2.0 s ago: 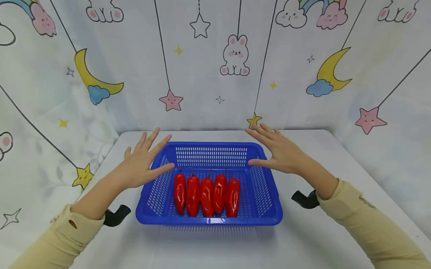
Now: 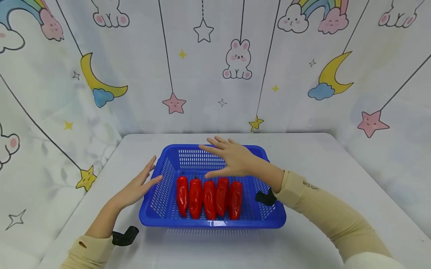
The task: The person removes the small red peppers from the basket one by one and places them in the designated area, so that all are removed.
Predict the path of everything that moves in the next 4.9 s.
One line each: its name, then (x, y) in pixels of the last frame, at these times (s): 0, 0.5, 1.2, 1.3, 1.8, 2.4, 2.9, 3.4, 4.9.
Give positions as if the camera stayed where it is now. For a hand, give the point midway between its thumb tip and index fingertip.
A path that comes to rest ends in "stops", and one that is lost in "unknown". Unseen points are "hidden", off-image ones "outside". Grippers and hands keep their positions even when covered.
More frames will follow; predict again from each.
small red pepper: (182, 196) (182, 196) (182, 196) (182, 196) (182, 196) (182, 196) (182, 196) (182, 197) (182, 183)
left hand: (158, 167) (158, 167) (164, 171) (164, 172) (163, 173) stops
right hand: (204, 162) (197, 167) (189, 176) (188, 177) (183, 185) (179, 193) (177, 196) (174, 198) (175, 187)

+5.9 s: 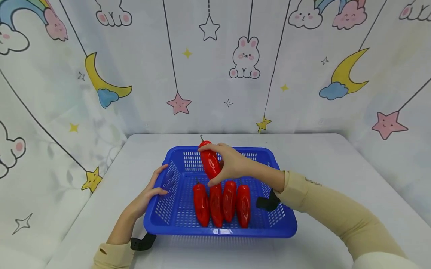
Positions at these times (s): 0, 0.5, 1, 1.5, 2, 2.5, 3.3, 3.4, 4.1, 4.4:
small red pepper: (211, 163) (221, 159) (229, 157) (238, 156) (249, 154) (263, 155) (278, 154) (280, 154) (289, 155) (293, 156)
right hand: (204, 167) (216, 162) (224, 159) (234, 157) (246, 156) (259, 154) (274, 153) (276, 154) (286, 155) (291, 155)

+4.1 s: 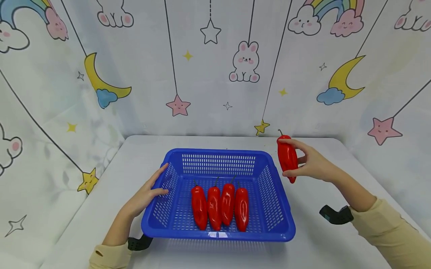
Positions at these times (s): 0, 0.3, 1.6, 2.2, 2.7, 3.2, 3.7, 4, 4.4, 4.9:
small red pepper: (288, 158) (292, 159) (294, 169) (291, 174) (289, 180) (288, 183) stops
right hand: (285, 158) (289, 159) (291, 169) (289, 174) (287, 180) (285, 184) stops

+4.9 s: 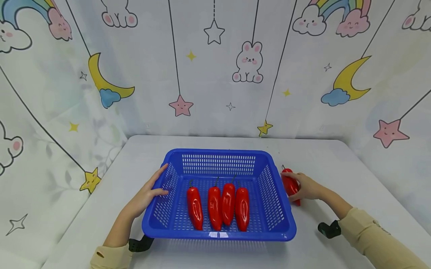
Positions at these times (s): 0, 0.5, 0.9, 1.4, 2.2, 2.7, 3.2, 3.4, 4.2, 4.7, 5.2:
right hand: (287, 189) (290, 188) (294, 183) (296, 176) (296, 163) (296, 157) (287, 151) (284, 150) (268, 146) (257, 146) (247, 152)

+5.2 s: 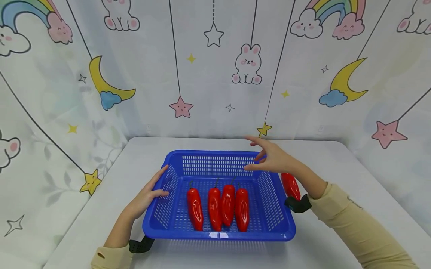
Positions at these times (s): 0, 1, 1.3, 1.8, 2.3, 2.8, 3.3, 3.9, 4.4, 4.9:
right hand: (246, 152) (224, 156) (218, 158) (208, 163) (199, 169) (191, 177) (187, 187) (185, 197) (183, 200) (183, 202)

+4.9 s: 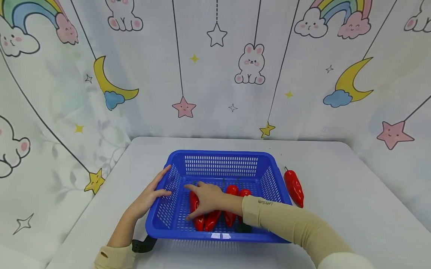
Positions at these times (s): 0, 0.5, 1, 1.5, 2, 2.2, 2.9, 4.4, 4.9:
small red pepper: (196, 208) (197, 208) (198, 207) (198, 198) (202, 190) (206, 185) (220, 176) (267, 166) (281, 166)
right hand: (186, 203) (187, 204) (188, 203) (188, 193) (193, 186) (197, 181) (211, 170) (260, 158) (275, 158)

